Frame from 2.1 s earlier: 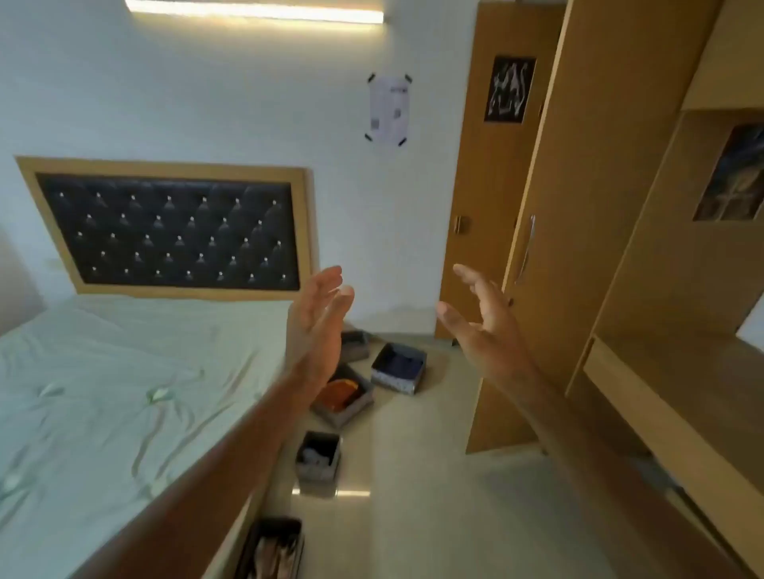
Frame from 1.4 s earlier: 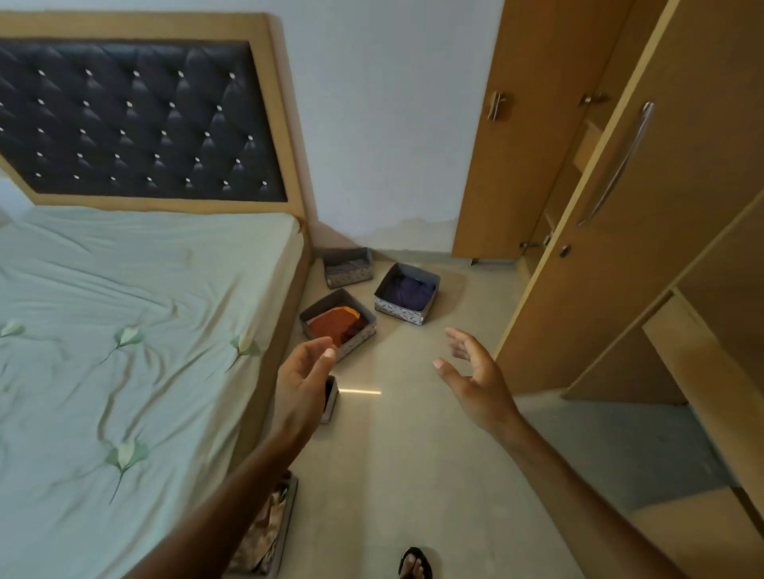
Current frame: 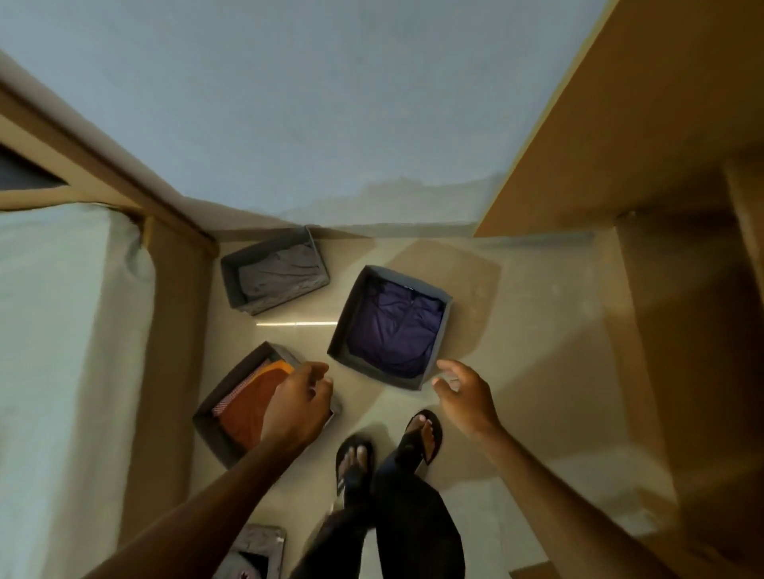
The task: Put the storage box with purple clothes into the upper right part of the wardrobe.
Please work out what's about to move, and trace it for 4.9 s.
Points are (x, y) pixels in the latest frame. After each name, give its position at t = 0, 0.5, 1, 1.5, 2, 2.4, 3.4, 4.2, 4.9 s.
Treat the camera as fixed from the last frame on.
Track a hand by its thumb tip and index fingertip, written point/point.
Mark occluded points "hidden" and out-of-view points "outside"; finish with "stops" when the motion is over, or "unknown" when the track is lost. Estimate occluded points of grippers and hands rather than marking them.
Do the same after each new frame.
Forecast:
storage box with purple clothes: (390, 327) (394, 328) (417, 326) (557, 355) outside hidden hidden hidden hidden
left hand: (329, 376)/(329, 365) (351, 327)/(346, 316) (356, 325)/(364, 308) (412, 316)/(440, 280) outside unknown
right hand: (437, 380)/(436, 363) (421, 346)/(426, 338) (468, 354)/(467, 339) (713, 474)/(703, 419) outside unknown

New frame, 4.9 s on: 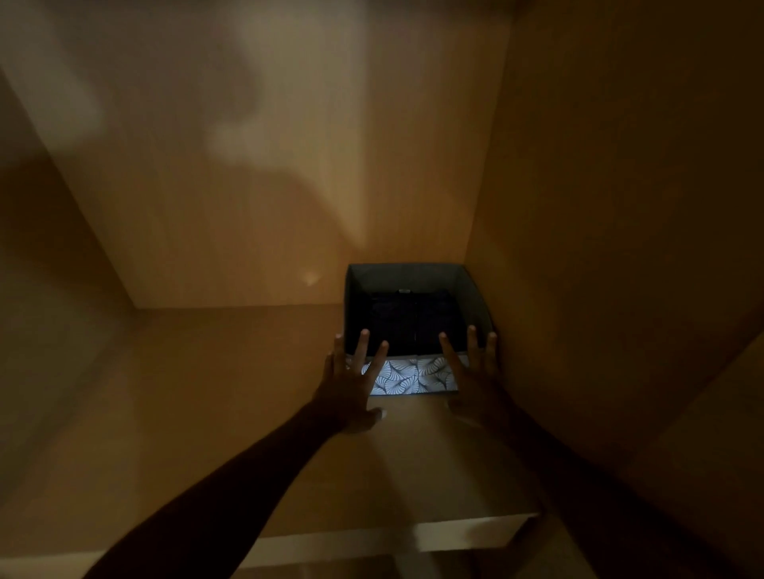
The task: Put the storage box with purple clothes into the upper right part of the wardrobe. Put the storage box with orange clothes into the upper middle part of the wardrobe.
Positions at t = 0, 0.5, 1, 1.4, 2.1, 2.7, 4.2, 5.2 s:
storage box with purple clothes: (415, 328) (379, 360) stops
left hand: (389, 411)/(384, 342) (306, 445)/(293, 416) outside unknown
right hand: (427, 400)/(449, 334) (355, 459)/(359, 403) outside outside unknown

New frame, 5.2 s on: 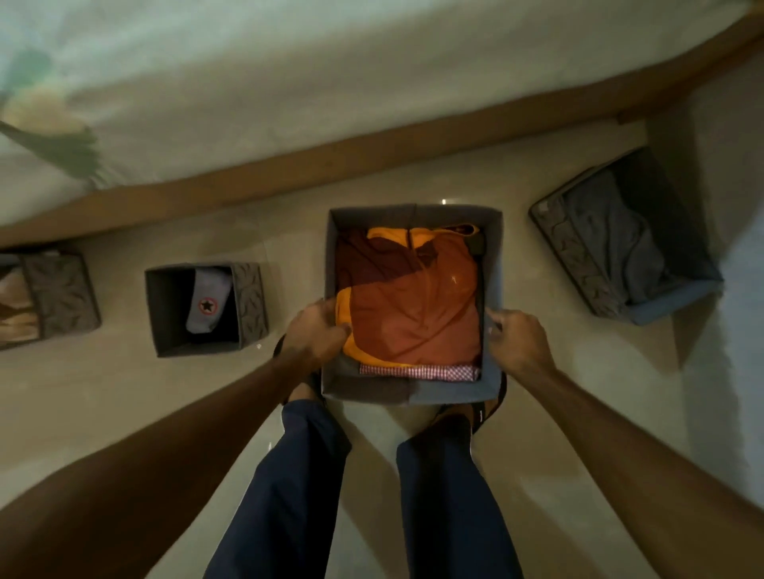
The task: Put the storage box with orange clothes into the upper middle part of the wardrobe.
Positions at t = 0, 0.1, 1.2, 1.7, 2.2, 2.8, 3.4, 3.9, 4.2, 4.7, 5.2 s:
storage box with orange clothes: (413, 303) (427, 322) hidden hidden hidden hidden hidden hidden hidden hidden hidden
left hand: (353, 326)/(357, 306) (358, 343)/(361, 315) unknown
right hand: (502, 330)/(490, 321) (537, 359)/(518, 346) unknown

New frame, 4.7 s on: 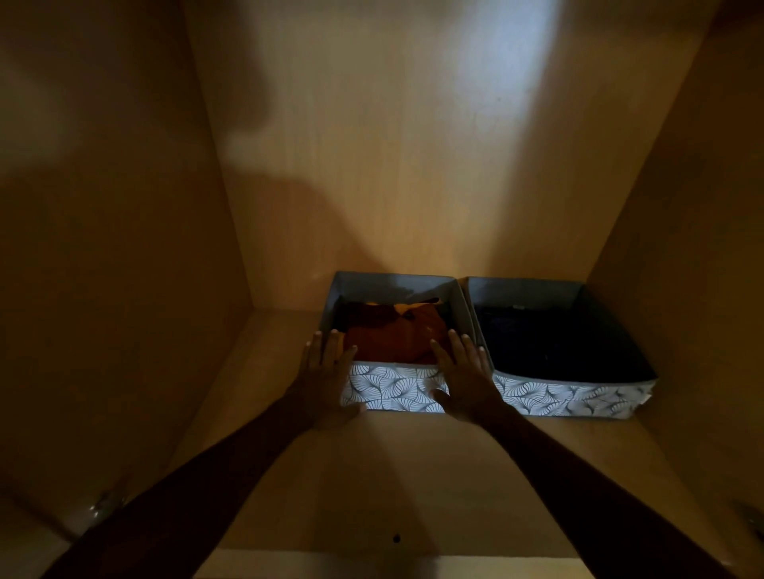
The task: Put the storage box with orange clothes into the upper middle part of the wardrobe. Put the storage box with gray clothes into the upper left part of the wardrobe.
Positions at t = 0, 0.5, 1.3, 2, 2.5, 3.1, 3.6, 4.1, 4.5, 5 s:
left hand: (369, 405)/(351, 341) (365, 421)/(354, 377) outside unknown
right hand: (427, 385)/(436, 338) (422, 424)/(425, 377) outside unknown

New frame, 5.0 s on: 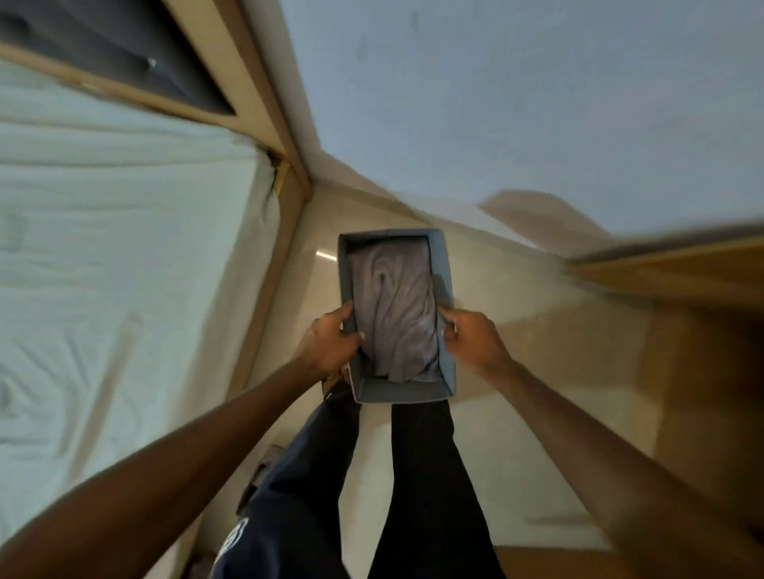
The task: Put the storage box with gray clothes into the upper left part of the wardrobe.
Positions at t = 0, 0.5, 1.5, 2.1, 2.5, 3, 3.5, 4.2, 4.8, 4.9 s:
storage box with gray clothes: (395, 315) (638, 479) outside outside outside outside outside outside outside outside
left hand: (363, 333)/(355, 297) (550, 466)/(587, 402) outside outside outside outside outside outside outside outside
right hand: (448, 327)/(439, 319) (733, 571)/(713, 519) outside outside outside outside outside outside outside outside

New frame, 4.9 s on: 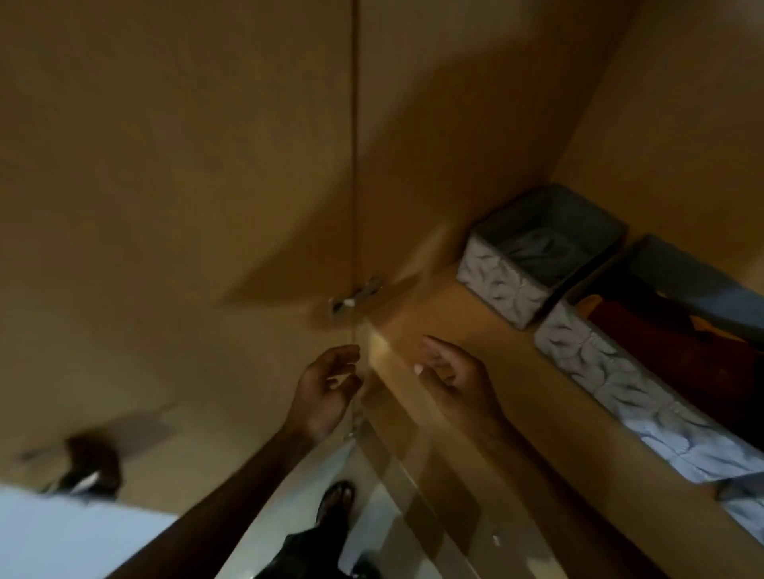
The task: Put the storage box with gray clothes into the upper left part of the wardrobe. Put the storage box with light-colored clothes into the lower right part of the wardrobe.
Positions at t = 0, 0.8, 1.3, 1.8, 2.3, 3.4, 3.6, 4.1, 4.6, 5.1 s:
left hand: (358, 374)/(360, 352) outside unknown
right hand: (418, 364)/(421, 335) outside unknown

